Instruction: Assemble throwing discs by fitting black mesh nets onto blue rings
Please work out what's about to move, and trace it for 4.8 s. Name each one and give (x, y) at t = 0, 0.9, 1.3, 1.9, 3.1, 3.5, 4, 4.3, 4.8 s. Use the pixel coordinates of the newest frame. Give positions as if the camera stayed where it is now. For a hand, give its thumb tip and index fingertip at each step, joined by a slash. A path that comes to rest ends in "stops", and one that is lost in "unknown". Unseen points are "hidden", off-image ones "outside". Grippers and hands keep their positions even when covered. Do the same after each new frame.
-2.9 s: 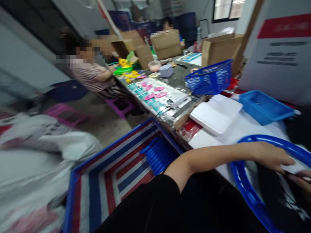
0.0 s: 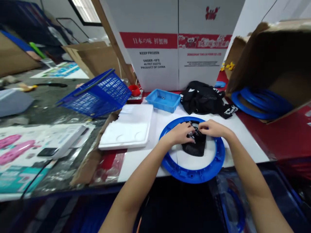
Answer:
black mesh net with white logo: (194, 139) (191, 142) (194, 140) (189, 143) (196, 147) (194, 146) (193, 148) (190, 144) (190, 144)
left hand: (193, 142)/(192, 134) (194, 136)/(193, 133) (195, 152)/(198, 133) (199, 140)/(195, 143) (201, 155)/(205, 139) (191, 163)/(200, 138) (185, 131)/(184, 130) (185, 123)/(186, 123) (186, 128)/(193, 123)
right hand: (201, 132)/(200, 134) (199, 131)/(197, 131) (197, 134)/(198, 132) (202, 132)/(200, 132) (201, 129)/(200, 130) (201, 131)/(201, 131) (198, 129)/(197, 130) (199, 127)/(198, 127) (205, 130)/(199, 119)

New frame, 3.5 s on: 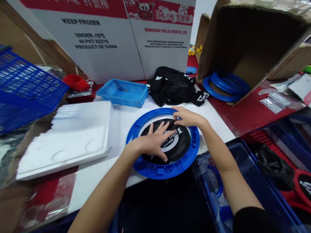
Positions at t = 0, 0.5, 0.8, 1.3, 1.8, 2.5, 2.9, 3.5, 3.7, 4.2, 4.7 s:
black mesh net with white logo: (170, 140) (169, 142) (166, 138) (165, 139) (167, 138) (166, 137) (164, 138) (167, 137) (167, 139) (166, 138) (164, 138)
blue plastic ring: (163, 142) (163, 142) (165, 144) (166, 142) (169, 143) (162, 140) (161, 142) (169, 139) (167, 140) stops
left hand: (168, 159)/(176, 130) (157, 126)/(157, 124) (155, 118)/(157, 117) (158, 122)/(164, 116) (165, 140)/(170, 128) (175, 148)/(170, 124) (175, 149)/(170, 124) (167, 158)/(170, 126) (170, 155)/(170, 125) (159, 125)/(160, 122) (153, 119)/(156, 117)
right hand: (176, 123)/(176, 122) (172, 121)/(172, 122) (172, 118)/(172, 119) (180, 120)/(172, 110) (180, 118)/(179, 107) (173, 115)/(170, 107) (179, 107)/(183, 105) (177, 111)/(176, 104) (175, 115)/(172, 108) (174, 112)/(173, 109) (166, 116)/(166, 117)

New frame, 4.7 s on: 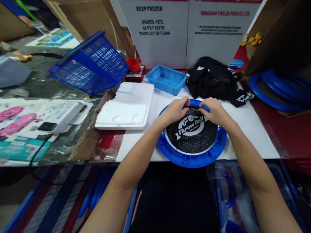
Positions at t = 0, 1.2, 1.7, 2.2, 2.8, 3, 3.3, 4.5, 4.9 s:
black mesh net with white logo: (191, 129) (192, 124) (191, 123) (192, 122) (193, 120) (192, 120) (192, 121) (185, 128) (185, 132)
left hand: (186, 108)/(189, 107) (184, 108)/(191, 105) (182, 108)/(192, 104) (182, 108)/(193, 105) (180, 108)/(188, 105) (180, 108)/(188, 105) (179, 110)/(190, 105) (186, 151)/(184, 155) (183, 159)/(184, 159)
right hand: (199, 109)/(199, 109) (197, 106)/(192, 106) (197, 104)/(191, 103) (198, 104)/(192, 102) (198, 105)/(194, 106) (198, 106)/(195, 106) (201, 107)/(194, 106) (190, 155)/(187, 146) (198, 157)/(188, 158)

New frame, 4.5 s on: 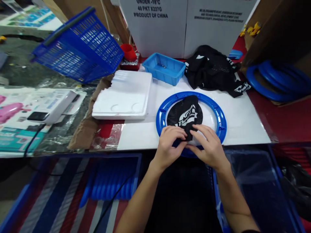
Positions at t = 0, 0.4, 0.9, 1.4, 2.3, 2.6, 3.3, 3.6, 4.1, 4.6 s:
black mesh net with white logo: (186, 116) (186, 121) (186, 120) (186, 121) (191, 137) (191, 134) stops
blue plastic ring: (191, 124) (189, 123) (189, 122) (190, 123) (195, 148) (195, 148) (196, 148) (195, 148) stops
left hand: (187, 139)/(185, 141) (183, 146)/(185, 146) (183, 146)/(188, 147) (183, 144)/(187, 145) (184, 118)/(191, 121) (194, 115)/(190, 113) (191, 113)/(191, 109) (190, 113)/(188, 112) (190, 112)/(188, 113) (193, 118)/(193, 114)
right hand: (190, 142)/(188, 133) (198, 144)/(189, 144) (198, 149)/(191, 150) (196, 150)/(190, 154) (193, 125)/(191, 122) (193, 113)/(193, 114) (193, 111)/(191, 112) (193, 112)/(190, 108) (193, 110)/(192, 111) (197, 114)/(194, 117)

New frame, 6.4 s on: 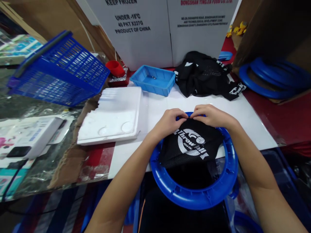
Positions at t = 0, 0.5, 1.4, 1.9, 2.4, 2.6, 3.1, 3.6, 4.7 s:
black mesh net with white logo: (190, 143) (191, 142) (192, 123) (183, 136) (184, 145) (185, 145) (186, 146) (186, 146) (188, 135)
blue plastic ring: (193, 160) (194, 159) (196, 125) (185, 136) (185, 150) (187, 149) (188, 151) (187, 154) (191, 139)
left hand: (185, 119)/(189, 119) (184, 118)/(188, 119) (172, 126)/(163, 132) (180, 118)/(181, 116) (186, 121)/(185, 120) (186, 118)/(185, 118) (185, 118)/(185, 116) (183, 117)/(187, 117) (178, 118)/(179, 114)
right hand: (194, 117)/(189, 120) (194, 116)/(188, 119) (204, 115)/(205, 115) (191, 120)/(191, 119) (188, 117)/(188, 119) (188, 119)/(188, 120) (191, 115)/(191, 118) (191, 112)/(191, 116) (203, 108)/(203, 112)

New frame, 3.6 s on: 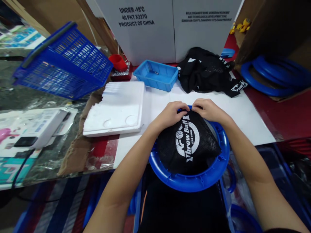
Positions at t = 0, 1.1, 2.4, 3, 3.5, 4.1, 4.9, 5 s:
black mesh net with white logo: (188, 140) (190, 130) (191, 133) (191, 134) (190, 135) stops
blue plastic ring: (189, 148) (193, 134) (193, 139) (194, 139) (193, 139) (192, 137) (192, 141) (192, 140)
left hand: (186, 112)/(190, 112) (181, 114)/(182, 110) (180, 106)/(180, 107) (180, 106)/(180, 102) (181, 106)/(180, 104) (179, 105)/(180, 101) (186, 105)/(187, 104) (185, 105)/(186, 103)
right hand: (193, 108)/(193, 112) (204, 104)/(205, 108) (199, 106)/(200, 107) (198, 105)/(199, 107) (194, 106)/(194, 108) (191, 104)/(192, 105) stops

